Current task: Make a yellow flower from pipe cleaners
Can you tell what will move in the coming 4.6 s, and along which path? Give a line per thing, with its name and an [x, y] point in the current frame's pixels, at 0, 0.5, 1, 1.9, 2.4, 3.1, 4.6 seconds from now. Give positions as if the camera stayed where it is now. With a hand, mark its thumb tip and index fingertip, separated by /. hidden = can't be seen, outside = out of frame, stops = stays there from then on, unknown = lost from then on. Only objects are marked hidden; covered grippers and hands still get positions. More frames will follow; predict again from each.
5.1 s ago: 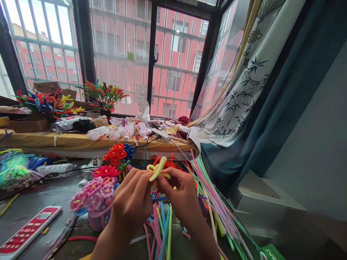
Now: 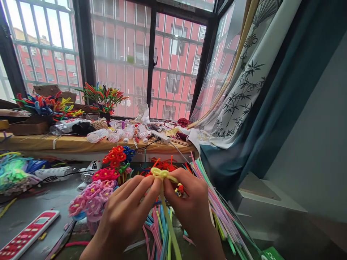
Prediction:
yellow pipe cleaner flower: [162, 175] [163, 173] [161, 176] [168, 170] [165, 174] [171, 169] [174, 178]
left hand: [154, 192]/[161, 182] [158, 190]/[164, 182] [160, 194]/[165, 187] [154, 177]/[156, 178] [164, 184]/[165, 191] [173, 185]/[170, 206] [167, 189]/[169, 205]
right hand: [166, 180]/[162, 189] [166, 179]/[164, 190] [166, 182]/[164, 195] [173, 174]/[167, 179] [168, 179]/[166, 190] [176, 170]/[177, 170] [167, 181]/[170, 185]

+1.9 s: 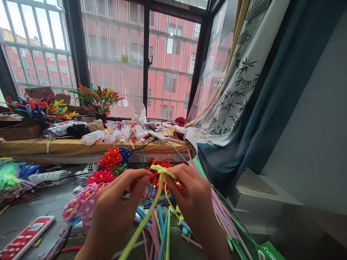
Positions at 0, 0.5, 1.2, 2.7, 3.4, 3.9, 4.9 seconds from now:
yellow pipe cleaner flower: [162, 171] [159, 175] [165, 170] [168, 178] [164, 181] [163, 178] [159, 182]
left hand: [147, 179]/[150, 179] [158, 186]/[159, 192] [166, 186]/[164, 208] [161, 190]/[163, 206] [156, 199]/[159, 189] [155, 190]/[158, 189] [152, 187]/[154, 202]
right hand: [166, 175]/[161, 180] [162, 180]/[161, 191] [170, 171]/[171, 171] [161, 182]/[164, 186] [156, 184]/[156, 195] [156, 183]/[162, 198] [160, 190]/[162, 200]

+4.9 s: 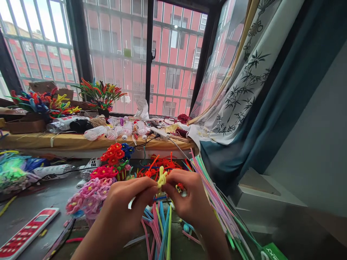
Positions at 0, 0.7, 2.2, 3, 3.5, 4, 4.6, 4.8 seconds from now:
yellow pipe cleaner flower: [162, 179] [164, 182] [168, 190] [167, 189] [167, 187] [161, 182] [159, 190] [160, 184]
left hand: [155, 185]/[157, 199] [151, 189]/[154, 189] [167, 195]/[162, 200] [165, 192]/[162, 199] [160, 192]/[158, 200] [150, 192]/[157, 199] [153, 192]/[154, 208] [155, 195]/[158, 190]
right hand: [163, 188]/[165, 198] [159, 188]/[165, 204] [158, 195]/[166, 208] [157, 195]/[167, 209] [159, 193]/[164, 204] [153, 189]/[161, 198] [151, 196]/[164, 213] [152, 193]/[161, 210]

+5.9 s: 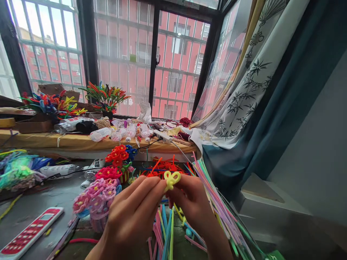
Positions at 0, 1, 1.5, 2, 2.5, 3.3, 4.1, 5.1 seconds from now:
yellow pipe cleaner flower: [171, 181] [171, 179] [169, 183] [168, 182] [169, 183] [161, 184] [164, 175] [164, 173]
left hand: [157, 190]/[166, 186] [159, 188]/[167, 189] [164, 187]/[169, 196] [164, 186]/[164, 199] [166, 186]/[163, 202] [158, 188]/[157, 195] [161, 185]/[157, 178] [152, 185]/[166, 184]
right hand: [163, 188]/[170, 203] [165, 188]/[173, 203] [172, 195]/[180, 208] [173, 197]/[181, 209] [170, 194]/[175, 208] [166, 194]/[165, 208] [162, 180]/[160, 193] [163, 182]/[164, 192]

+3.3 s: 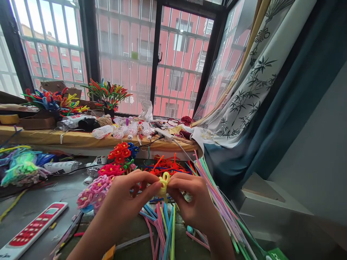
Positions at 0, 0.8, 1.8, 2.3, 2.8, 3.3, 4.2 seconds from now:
yellow pipe cleaner flower: [164, 181] [167, 173] [167, 170] [167, 173] [165, 180] [170, 169] [173, 169]
left hand: [162, 185]/[160, 191] [164, 182]/[161, 175] [156, 182]/[169, 181] [160, 182]/[165, 189] [165, 187]/[160, 203] [168, 178]/[169, 184] [166, 176]/[169, 180]
right hand: [169, 190]/[168, 204] [165, 177]/[164, 190] [166, 179]/[167, 189] [168, 182]/[168, 189] [167, 189]/[167, 196] [170, 182]/[171, 188] [172, 179]/[173, 187]

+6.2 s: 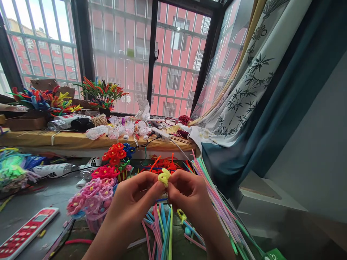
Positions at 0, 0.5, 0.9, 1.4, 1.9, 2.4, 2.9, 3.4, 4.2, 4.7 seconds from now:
yellow pipe cleaner flower: [164, 178] [164, 175] [161, 174] [161, 174] [160, 174] [162, 171] [161, 175] [161, 175] [159, 174] [158, 183]
left hand: [168, 183]/[165, 191] [166, 183]/[163, 183] [164, 179]/[163, 184] [165, 178]/[164, 181] [160, 177]/[159, 184] [156, 185]/[157, 181] [157, 185]/[159, 182] [155, 185]/[159, 180] [155, 184]/[156, 189] [160, 189]/[159, 197]
right hand: [163, 187]/[165, 193] [162, 184]/[166, 193] [161, 184]/[165, 191] [161, 185]/[162, 189] [160, 180]/[161, 188] [162, 174]/[160, 188] [159, 186]/[161, 198] [162, 186]/[163, 198] [158, 185]/[157, 192] [162, 189]/[163, 201]

